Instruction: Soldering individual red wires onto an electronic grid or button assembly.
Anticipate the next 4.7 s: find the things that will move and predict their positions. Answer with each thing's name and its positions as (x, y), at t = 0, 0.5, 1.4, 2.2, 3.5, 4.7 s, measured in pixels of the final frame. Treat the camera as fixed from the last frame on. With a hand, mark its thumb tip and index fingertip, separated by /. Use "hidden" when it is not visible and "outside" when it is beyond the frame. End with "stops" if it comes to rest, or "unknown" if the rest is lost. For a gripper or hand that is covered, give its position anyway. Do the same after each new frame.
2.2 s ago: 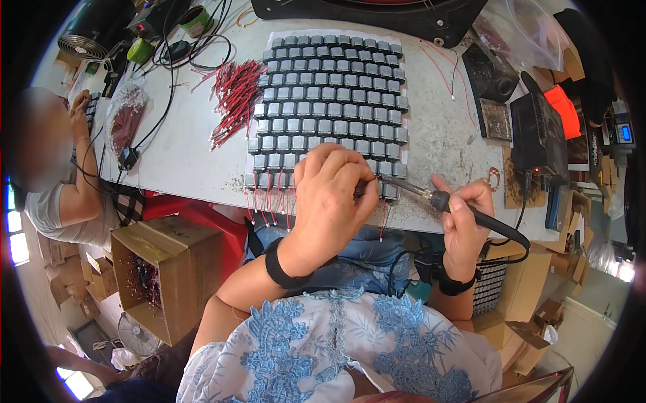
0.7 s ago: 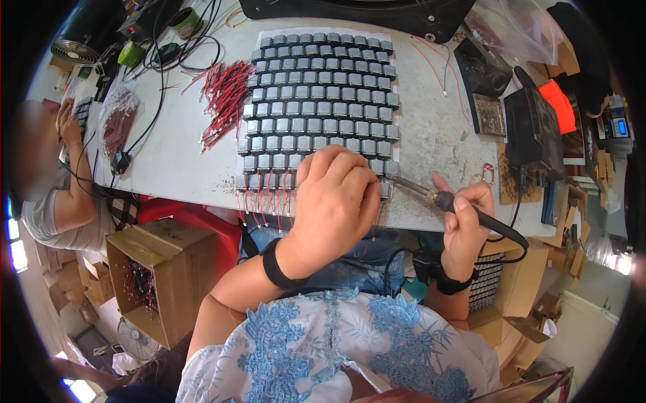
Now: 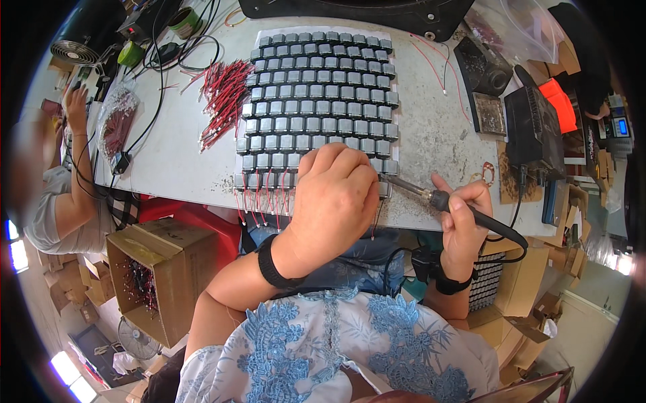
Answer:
soldering iron with black handle: (445, 203) (449, 201) (467, 175) (470, 176) (462, 183) (448, 204)
red wire with white connector: hidden hidden hidden (203, 155) (333, 200) (375, 184)
left hand: (368, 184)/(372, 178) (370, 181)/(372, 177) (345, 188)/(338, 175) (195, 165)/(190, 165) (316, 204)/(318, 196) (366, 189)/(367, 185)
right hand: (455, 194)/(461, 199) (460, 194)/(463, 200) (485, 177)/(479, 175) (486, 176)/(478, 178) (475, 185)/(474, 184) (456, 198)/(463, 201)

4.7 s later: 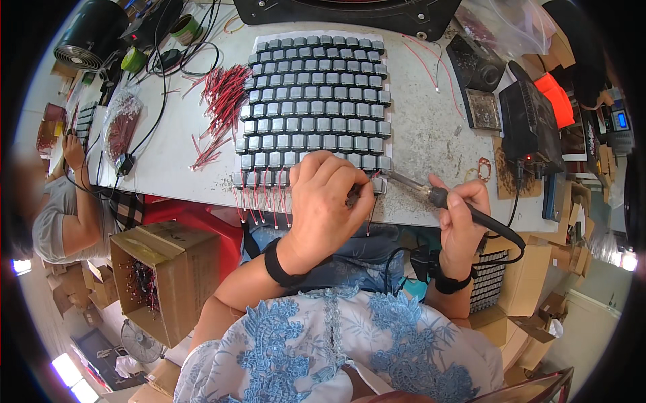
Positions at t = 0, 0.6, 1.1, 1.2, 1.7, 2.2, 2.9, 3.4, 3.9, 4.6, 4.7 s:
soldering iron with black handle: (444, 199) (446, 200) (453, 200) (454, 200) (453, 201) (450, 201) (450, 201) (453, 201) (456, 203) (469, 192) (469, 182)
red wire with white connector: (369, 180) (370, 180) (370, 179) (370, 179) (382, 180) (382, 180) (384, 181) (385, 180) (385, 180) hidden hidden
left hand: (361, 186)/(362, 182) (362, 185)/(363, 182) (364, 186)/(363, 183) (364, 186)/(363, 183) (372, 187)/(374, 181) (371, 187)/(374, 181) (372, 186)/(374, 181) (374, 185)/(374, 181) (374, 186)/(374, 181) (361, 213)/(358, 194) (293, 196)/(289, 183)
right hand: (451, 192)/(459, 196) (455, 194)/(459, 199) (462, 196)/(467, 198) (463, 197)/(468, 198) (464, 196)/(467, 200) (458, 195)/(464, 199) (459, 195)/(463, 201) (462, 195)/(467, 201) (466, 198)/(469, 204) (484, 188)/(480, 192) (487, 181)/(480, 185)

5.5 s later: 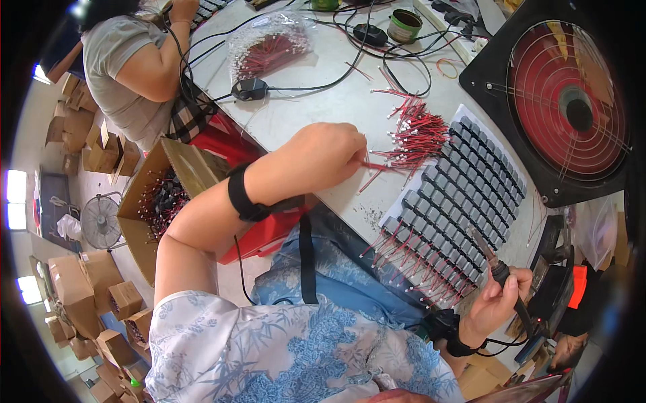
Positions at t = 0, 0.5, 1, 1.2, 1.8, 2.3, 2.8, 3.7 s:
soldering iron with black handle: (502, 274) (504, 275) (505, 277) (506, 279) (462, 256) (462, 246) (458, 251) (454, 252)
red wire with white connector: (376, 165) (372, 135) (339, 154) (344, 153) (390, 205) (391, 208) (391, 210) (390, 214)
left hand: (353, 161)/(357, 155) (356, 134)/(358, 127) (325, 161)/(325, 156) (326, 156)/(326, 150) (386, 205)/(386, 201) (363, 161)/(363, 158) (389, 211)/(390, 209) (394, 212)/(395, 210)
right hand: (517, 276)/(509, 279) (519, 279)/(510, 280) (516, 283)/(510, 284) (517, 286)/(511, 284) (465, 264)/(475, 256) (468, 252)/(474, 247) (467, 255)/(472, 250) (459, 256)/(468, 253)

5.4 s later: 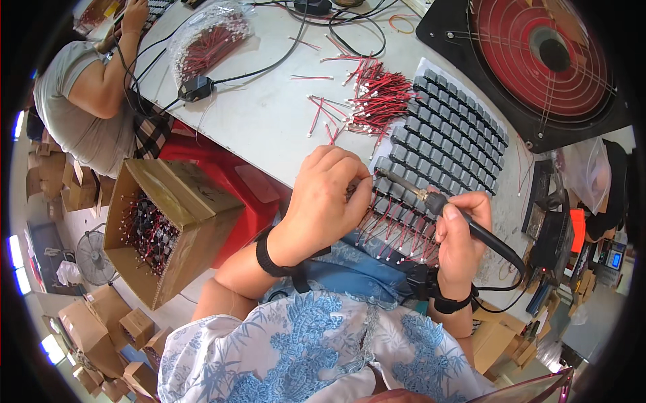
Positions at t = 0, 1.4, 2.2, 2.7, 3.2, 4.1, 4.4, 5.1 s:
soldering iron with black handle: (440, 206) (441, 205) (470, 210) (477, 203) (476, 199) (476, 196) stops
left hand: (362, 181)/(361, 178) (363, 183)/(363, 178) (367, 183)/(364, 178) (358, 171)/(353, 161) (322, 145)/(317, 141) stops
right hand: (452, 207)/(456, 203) (447, 208)/(455, 203) (481, 216)/(482, 210) (491, 207)/(485, 208) (492, 204)/(484, 203) (490, 202)/(486, 199) stops

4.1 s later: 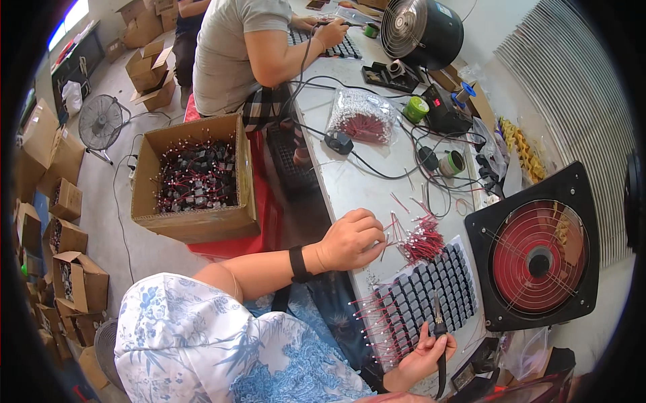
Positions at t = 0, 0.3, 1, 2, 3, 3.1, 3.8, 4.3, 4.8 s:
left hand: (381, 244)/(382, 240) (380, 245)/(381, 239) (381, 245)/(382, 240) (380, 245)/(382, 240) (399, 232)/(395, 228) (398, 231)/(390, 229) (394, 241)/(388, 238) (393, 242)/(387, 239) (383, 226)/(384, 220)

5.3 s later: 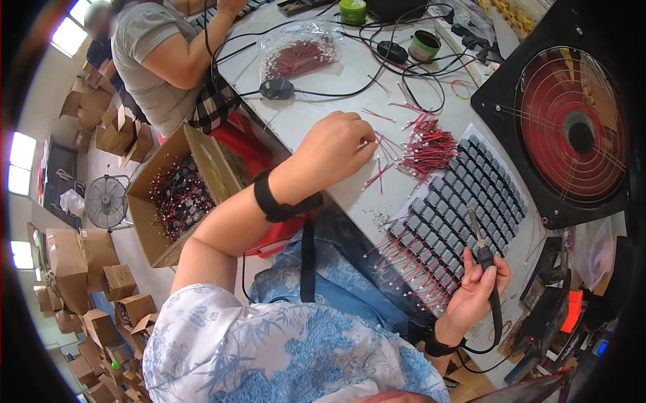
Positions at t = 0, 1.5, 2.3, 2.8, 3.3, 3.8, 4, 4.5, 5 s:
soldering iron with black handle: (486, 259) (487, 256) (483, 261) (466, 265) (455, 262) (460, 266) (460, 266) (459, 267) (468, 261)
red wire with white connector: (369, 143) (268, 106) (397, 222) (404, 218) (401, 217) (406, 221) stops
left hand: (370, 145)/(368, 141) (272, 108)/(270, 101) (397, 225)/(401, 221) (408, 219)/(412, 216) (404, 217)/(407, 215) (410, 221)/(413, 219) stops
right hand: (495, 269)/(494, 258) (496, 265)/(493, 257) (487, 271)/(492, 261) (467, 270)/(478, 267) (457, 264)/(468, 263) (465, 268)/(473, 270) unknown

